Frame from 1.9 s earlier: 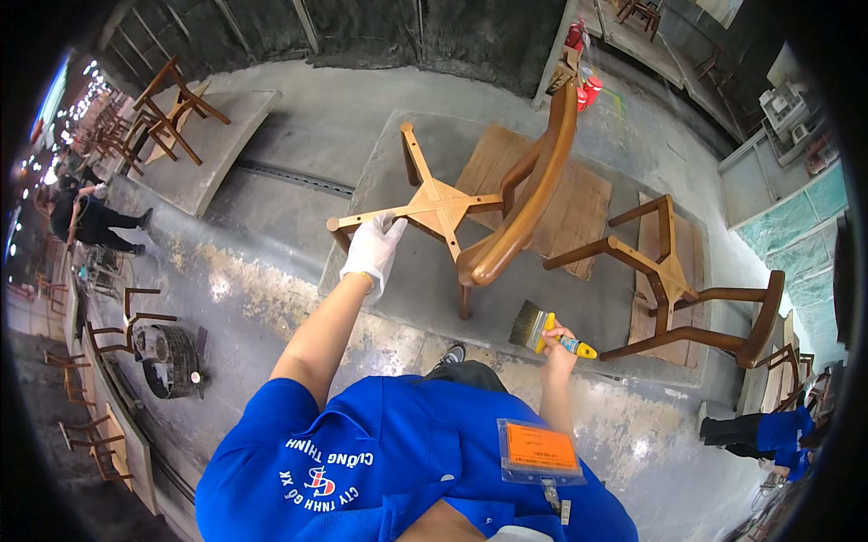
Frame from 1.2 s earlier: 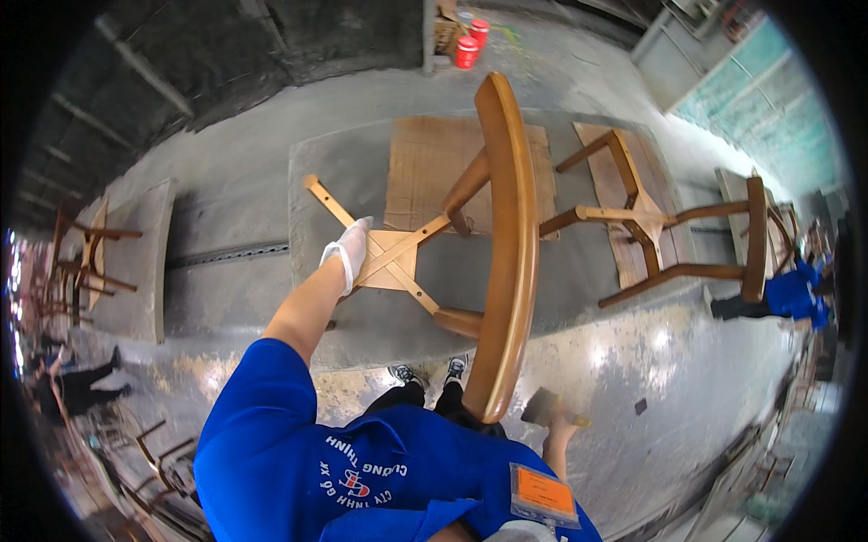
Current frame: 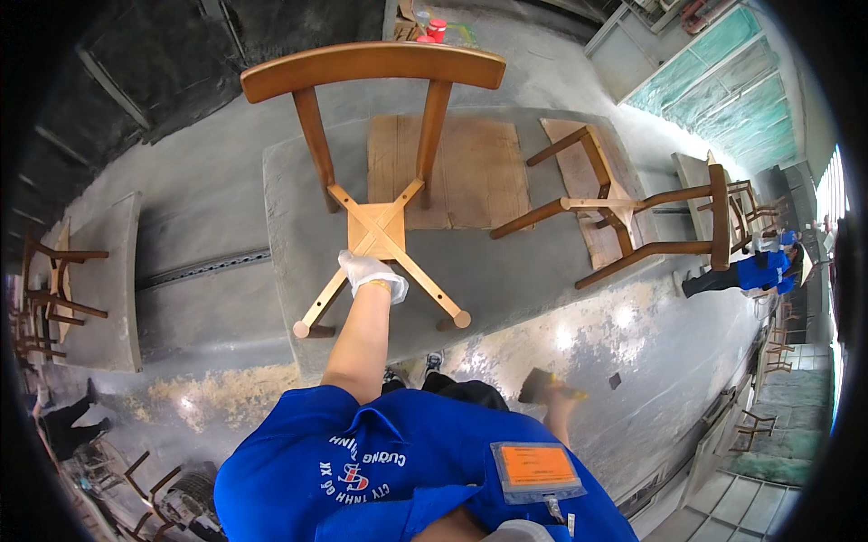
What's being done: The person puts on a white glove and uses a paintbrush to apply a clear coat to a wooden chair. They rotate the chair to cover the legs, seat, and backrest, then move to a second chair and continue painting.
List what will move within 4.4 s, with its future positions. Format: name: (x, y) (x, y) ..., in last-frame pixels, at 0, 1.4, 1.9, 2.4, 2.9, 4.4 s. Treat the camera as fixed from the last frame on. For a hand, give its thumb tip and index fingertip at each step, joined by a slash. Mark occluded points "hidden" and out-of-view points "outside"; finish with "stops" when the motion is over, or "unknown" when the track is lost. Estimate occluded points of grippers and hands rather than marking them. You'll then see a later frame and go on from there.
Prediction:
wooden chair frame: (377, 229) (395, 226) stops
yellow-handled paintbrush: (549, 389) (463, 79) (493, 86) (407, 76) (405, 86) (438, 204)
left hand: (344, 250)/(362, 244) (279, 399)/(295, 403) (260, 370)/(277, 376) (261, 383)/(276, 391) (263, 383)/(277, 394) (296, 406)/(307, 415)
right hand: (547, 389)/(550, 385) (446, 85)/(441, 81) (461, 83)/(458, 93) (389, 87)/(391, 94) (404, 106)/(418, 112) (441, 211)/(442, 214)

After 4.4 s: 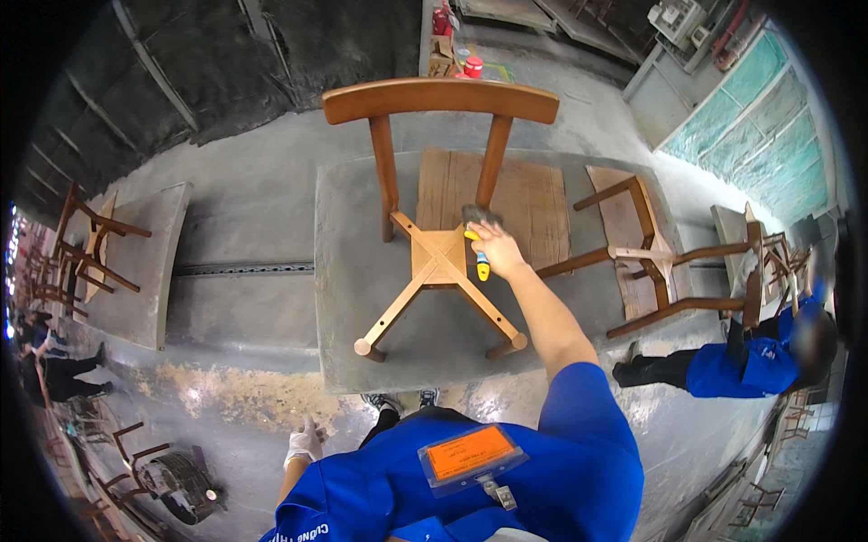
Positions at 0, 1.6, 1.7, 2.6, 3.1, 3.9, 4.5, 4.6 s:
wooden chair frame: (438, 255) (441, 262) (446, 262) (453, 263) (457, 248) (454, 233) stops
yellow-handled paintbrush: (479, 238) (471, 299) (477, 312) (552, 373) (578, 323) (556, 385) (555, 368) (552, 390)
left hand: (309, 416)/(318, 427) (382, 358)/(366, 339) (393, 354)/(380, 335) (410, 317)/(390, 285) (409, 287)/(385, 261) (412, 254)/(386, 239) (417, 246)/(396, 236) (415, 244)/(395, 236)
right hand: (481, 246)/(482, 248) (459, 301)/(462, 311) (466, 318)/(470, 330) (554, 375)/(560, 384) (574, 335)/(581, 345) (564, 377)/(570, 378) (552, 359)/(562, 357) (553, 373)/(554, 377)

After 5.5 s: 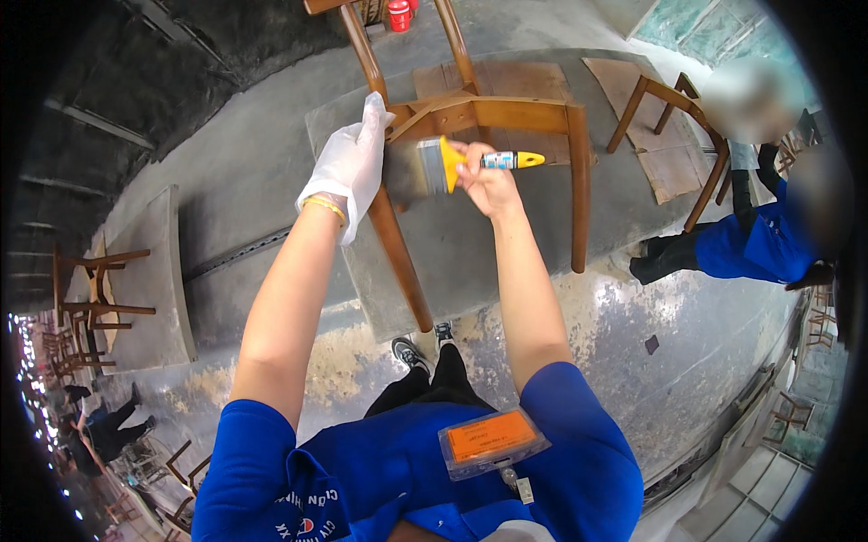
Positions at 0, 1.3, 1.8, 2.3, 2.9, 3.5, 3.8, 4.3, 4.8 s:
wooden chair frame: (445, 115) (454, 122) (469, 130) (499, 139) (512, 134) (518, 128) (513, 155) (501, 148) (505, 150)
yellow-handled paintbrush: (452, 164) (425, 231) (423, 226) (473, 236) (492, 222) (596, 347) (622, 352) (622, 334) (621, 351)
left hand: (382, 101)/(386, 122) (421, 115)/(427, 135) (439, 129)/(438, 135) (468, 129)/(457, 139) (488, 146)/(463, 140) (513, 167)/(509, 176) (513, 206)/(513, 208) (538, 177)/(536, 178) (549, 163)/(534, 175)
right hand: (460, 168)/(477, 169) (422, 232)/(431, 248) (406, 232)/(417, 247) (476, 228)/(488, 230) (494, 212)/(507, 218) (604, 346)/(607, 346) (627, 351)/(630, 348) (626, 331)/(628, 329) (629, 347)/(630, 346)

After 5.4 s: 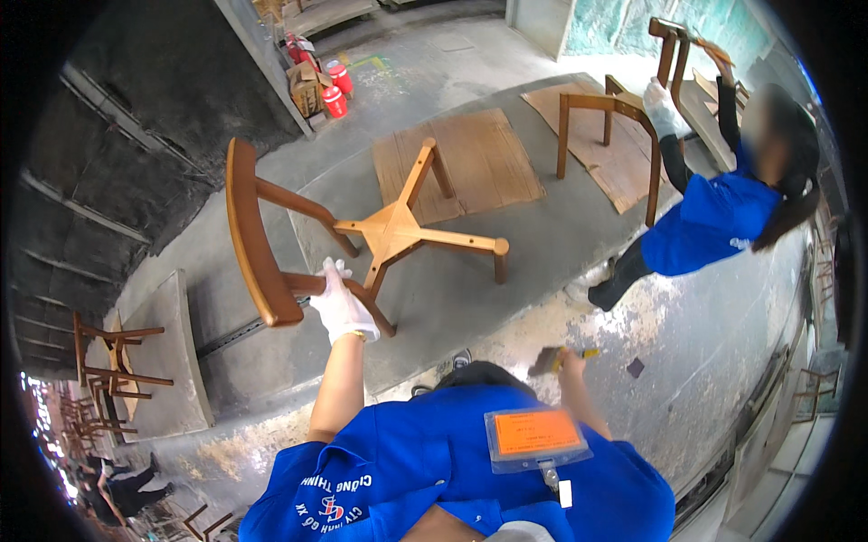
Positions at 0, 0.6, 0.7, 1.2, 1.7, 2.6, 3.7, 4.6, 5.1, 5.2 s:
yellow-handled paintbrush: (562, 358) (522, 253) (526, 272) (523, 225) (514, 217) (549, 312) (397, 273) (396, 324) (380, 288) (399, 337)
left hand: (330, 264)/(334, 269) (290, 226)/(298, 235) (305, 227)/(309, 230) (333, 241)/(336, 251) (336, 237)/(341, 243) (336, 233)/(341, 235) (297, 193)/(307, 199) (268, 166)/(277, 162) (278, 159)/(289, 169) (280, 161)/(291, 170)
right hand: (564, 349)/(568, 347) (526, 263)/(538, 268) (525, 277)/(537, 281) (522, 234)/(534, 239) (504, 220)/(514, 231) (542, 306)/(548, 310) (397, 283)/(411, 285) (398, 344)/(401, 343) (388, 309)/(393, 311) (397, 353)/(401, 354)

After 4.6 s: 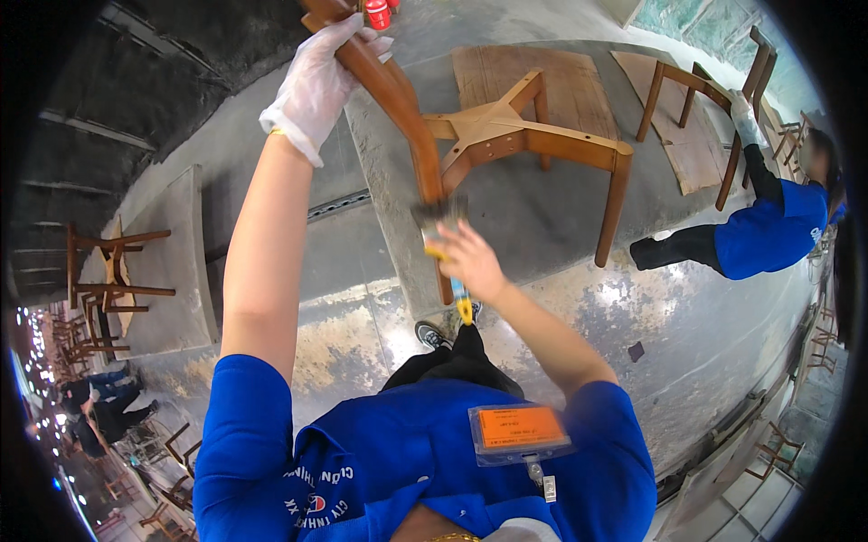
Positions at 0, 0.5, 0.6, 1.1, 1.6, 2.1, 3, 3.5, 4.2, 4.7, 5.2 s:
wooden chair frame: (486, 130) (490, 128) (490, 128) (504, 126) (509, 131) (525, 121) (571, 114) (561, 112) stops
yellow-handled paintbrush: (448, 247) (446, 200) (448, 263) (453, 180) (546, 319) (606, 291) (761, 194) (697, 187) (722, 196) (731, 172) (663, 169)
left hand: (353, 21)/(361, 23) (375, 11)/(385, 27) (378, 14)/(387, 30) (403, 26)/(407, 39) (432, 53)/(435, 67) (444, 29)/(450, 40) (694, 129)/(674, 124) (505, 232)/(499, 223) (421, 317)/(418, 312) (398, 345)/(392, 341) (426, 338)/(417, 335)
right hand: (447, 270)/(450, 270) (450, 227)/(456, 230) (442, 280)/(447, 282) (455, 206)/(461, 207) (542, 322)/(541, 320) (581, 383)/(585, 386) (754, 198)/(754, 214) (690, 208)/(694, 228) (714, 195)/(716, 216) (724, 166)/(731, 182) (660, 163)/(671, 173)

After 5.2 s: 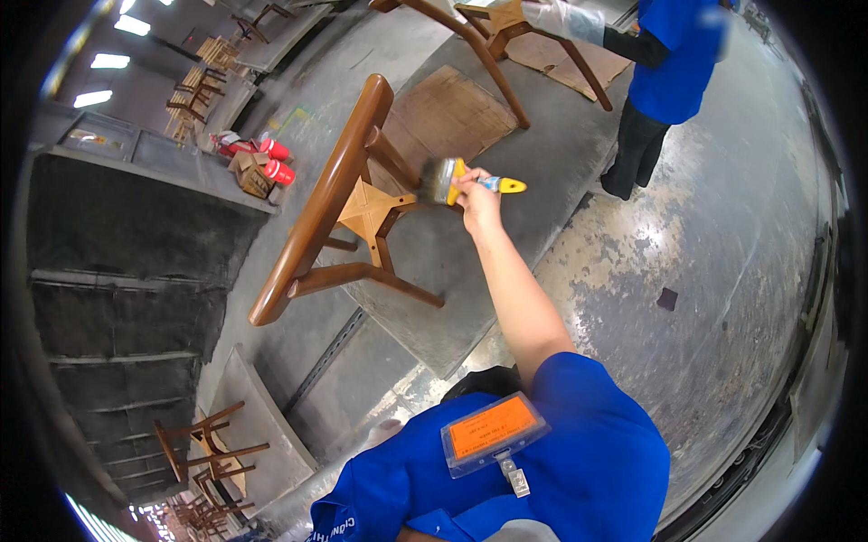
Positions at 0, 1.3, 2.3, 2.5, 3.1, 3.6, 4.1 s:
wooden chair frame: (366, 209) (366, 209) (366, 209) (366, 209) (366, 209) (366, 209) (402, 169)
yellow-handled paintbrush: (458, 182) (466, 189) (407, 259) (404, 253) (413, 239) (464, 266) (578, 325)
left hand: (400, 421)/(398, 420) (414, 435)/(411, 434) (390, 448)/(387, 444) (381, 448)/(378, 445) (388, 440)/(385, 434) (383, 398)/(379, 391) (396, 194)/(401, 207)
right hand: (454, 178)/(467, 177) (469, 192)/(478, 187) (408, 260)/(424, 259) (405, 262)/(423, 264) (415, 251)/(433, 260) (454, 263)/(463, 256) (576, 317)/(583, 313)

